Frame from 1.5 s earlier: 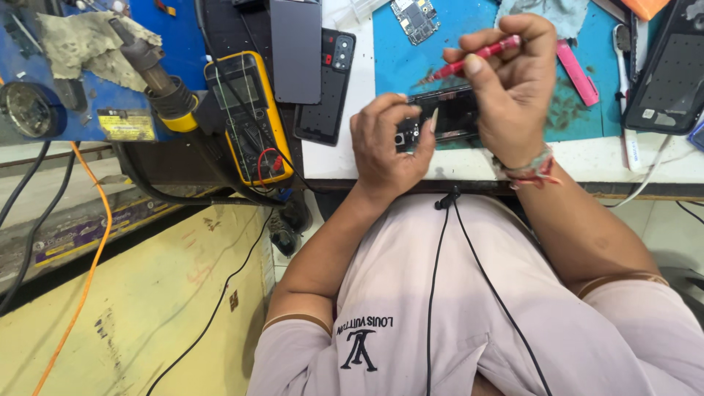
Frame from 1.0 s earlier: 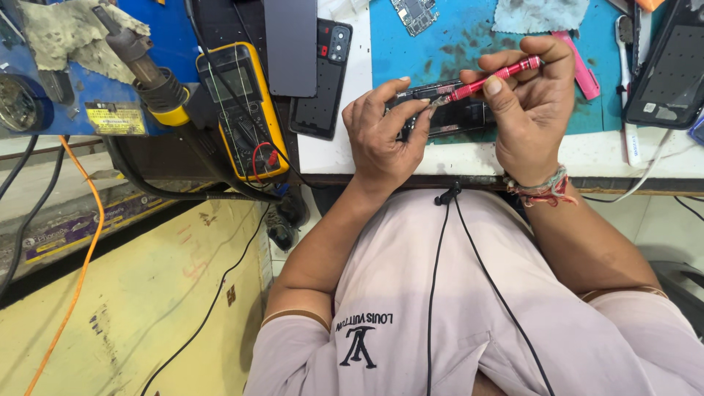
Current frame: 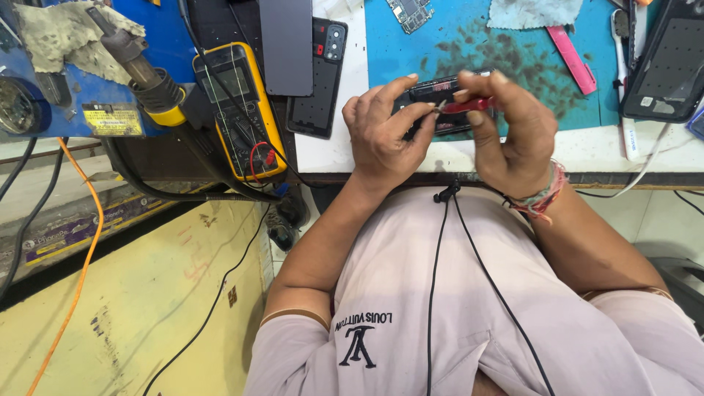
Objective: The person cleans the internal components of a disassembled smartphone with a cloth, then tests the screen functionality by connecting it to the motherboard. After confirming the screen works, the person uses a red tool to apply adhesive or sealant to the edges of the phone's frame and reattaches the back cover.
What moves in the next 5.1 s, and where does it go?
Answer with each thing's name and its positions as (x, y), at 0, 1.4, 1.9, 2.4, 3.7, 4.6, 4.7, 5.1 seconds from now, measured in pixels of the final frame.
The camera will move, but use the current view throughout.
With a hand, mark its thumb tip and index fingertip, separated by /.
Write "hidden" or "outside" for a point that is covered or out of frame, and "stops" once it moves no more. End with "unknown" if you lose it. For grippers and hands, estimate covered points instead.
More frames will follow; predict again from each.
red precision screwdriver: (466, 106) (511, 64) (497, 73) hidden (491, 69) (464, 7) (421, 15) (373, 20)
left hand: (438, 119)/(431, 101) (447, 71)/(430, 35) unknown
right hand: (475, 107)/(495, 74) (497, 74)/(524, 67) (496, 79)/(510, 69) (489, 68)/(527, 70) (502, 65)/(537, 61) (462, 21)/(467, 16) (424, 17)/(423, 17) (383, 9)/(387, 11)

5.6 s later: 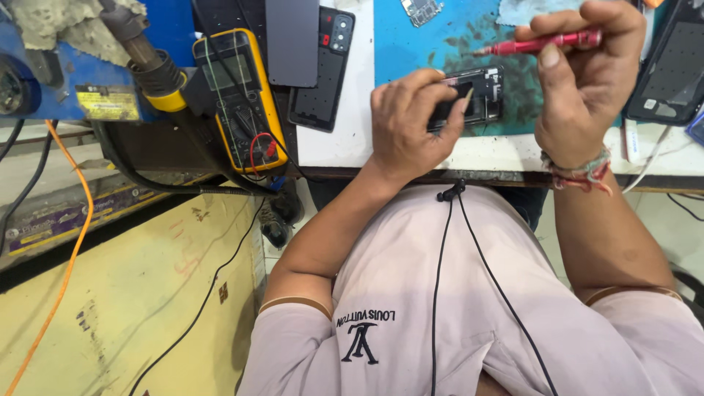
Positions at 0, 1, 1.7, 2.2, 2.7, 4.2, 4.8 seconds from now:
red precision screwdriver: (537, 45) (530, 91) (565, 86) (555, 96) (558, 96) (554, 96) (548, 84)
left hand: (464, 106)/(452, 93) (465, 107)/(460, 96) (480, 111)/(467, 78) unknown
right hand: (547, 48)/(577, 19) (537, 97)/(567, 71) (567, 89)/(606, 55) (556, 98)/(598, 67) (558, 100)/(601, 73) (556, 102)/(599, 75) (554, 88)/(588, 62)

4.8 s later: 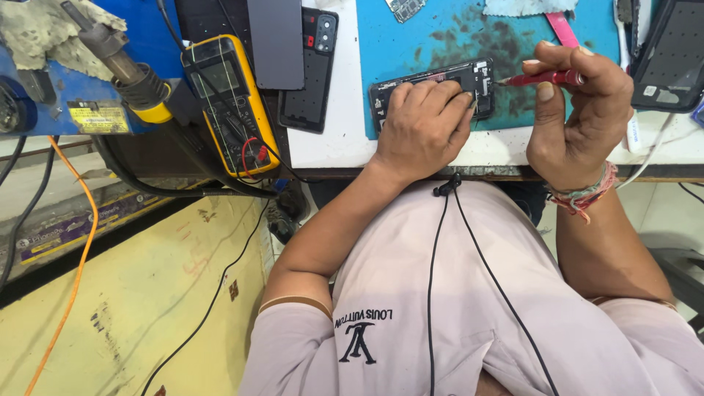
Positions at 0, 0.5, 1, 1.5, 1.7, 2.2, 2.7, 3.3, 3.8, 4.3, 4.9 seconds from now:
red precision screwdriver: (539, 79) (532, 61) (517, 73) (501, 73) (500, 76) (495, 77) (494, 78) (493, 77) (493, 80) (493, 69) (493, 53)
left hand: (469, 112)/(467, 97) (473, 113)/(468, 98) (472, 114)/(468, 97) (470, 113)/(466, 99) (470, 115)/(467, 101) (472, 115)/(468, 100) (472, 116)/(468, 102) (472, 114)/(468, 100) (472, 118)/(468, 104) (471, 118)/(468, 104) (402, 82)/(373, 45)
right hand: (546, 83)/(578, 55) (538, 67)/(565, 35) (521, 74)/(540, 48) (493, 80)/(520, 65) (497, 83)/(542, 79) (498, 81)/(551, 76) (502, 75)/(546, 73) (495, 83)/(536, 74) (500, 82)/(538, 77) (498, 84)/(537, 80) (477, 58)/(487, 51)

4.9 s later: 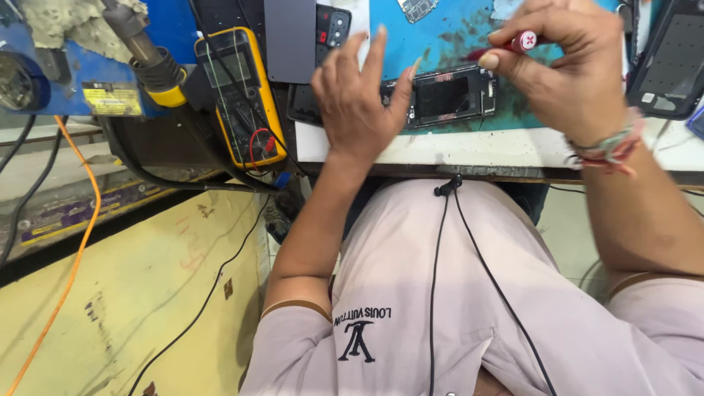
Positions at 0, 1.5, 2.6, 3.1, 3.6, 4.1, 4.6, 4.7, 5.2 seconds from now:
red precision screwdriver: (503, 48) (395, 43) (473, 55) (540, 67) (526, 70) (518, 75) stops
left hand: (412, 77)/(386, 40) (378, 79)/(348, 50) (428, 107)/(400, 65) (474, 119)/(469, 92) stops
right hand: (487, 52)/(497, 46) (399, 41)/(402, 15) (467, 58)/(493, 19) (540, 68)/(564, 42) (513, 68)/(534, 54) (520, 77)/(569, 76) (526, 78)/(565, 73) (525, 75)/(563, 68) (519, 82)/(547, 70)

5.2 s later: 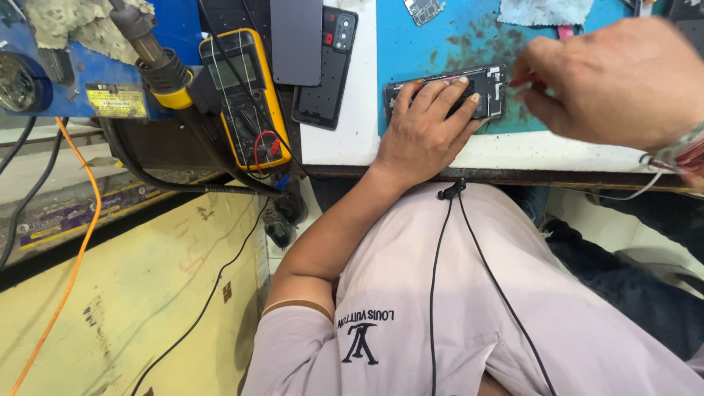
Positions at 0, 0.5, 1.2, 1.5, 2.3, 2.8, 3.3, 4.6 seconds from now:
red precision screwdriver: (525, 80) (405, 22) (502, 44) (506, 54) (518, 61) (520, 67) (514, 84) (523, 90)
left hand: (480, 123)/(477, 95) (479, 130)/(475, 112) (449, 104)/(434, 78) (453, 104)/(450, 88) (453, 106)/(453, 93) (454, 107)/(452, 91) (453, 104)/(450, 91) (476, 122)/(463, 87)
right hand: (526, 87)/(553, 76) (403, 25)/(399, 14) (529, 18)/(531, 15) (527, 33)/(533, 25) (532, 46)/(549, 33) (529, 56)/(555, 37) (515, 85)/(551, 46) (526, 94)/(558, 64)

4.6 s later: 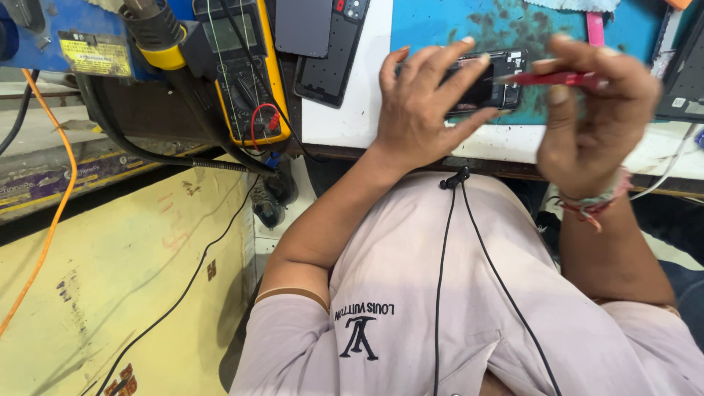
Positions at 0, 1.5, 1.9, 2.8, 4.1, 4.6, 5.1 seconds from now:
red precision screwdriver: (550, 79) (554, 92) (550, 92) (570, 81) (560, 83) (544, 86) (540, 82)
left hand: (490, 112)/(479, 74) (487, 113)/(485, 90) (481, 110)/(477, 102) (492, 118)/(480, 84) (493, 118)/(479, 86) (492, 117)/(479, 86) (462, 106)/(444, 68)
right hand: (552, 84)/(595, 52) (561, 94)/(591, 64) (553, 94)/(586, 66) (574, 78)/(604, 49) (558, 90)/(590, 84) (558, 87)/(587, 87) (547, 84)/(579, 82)

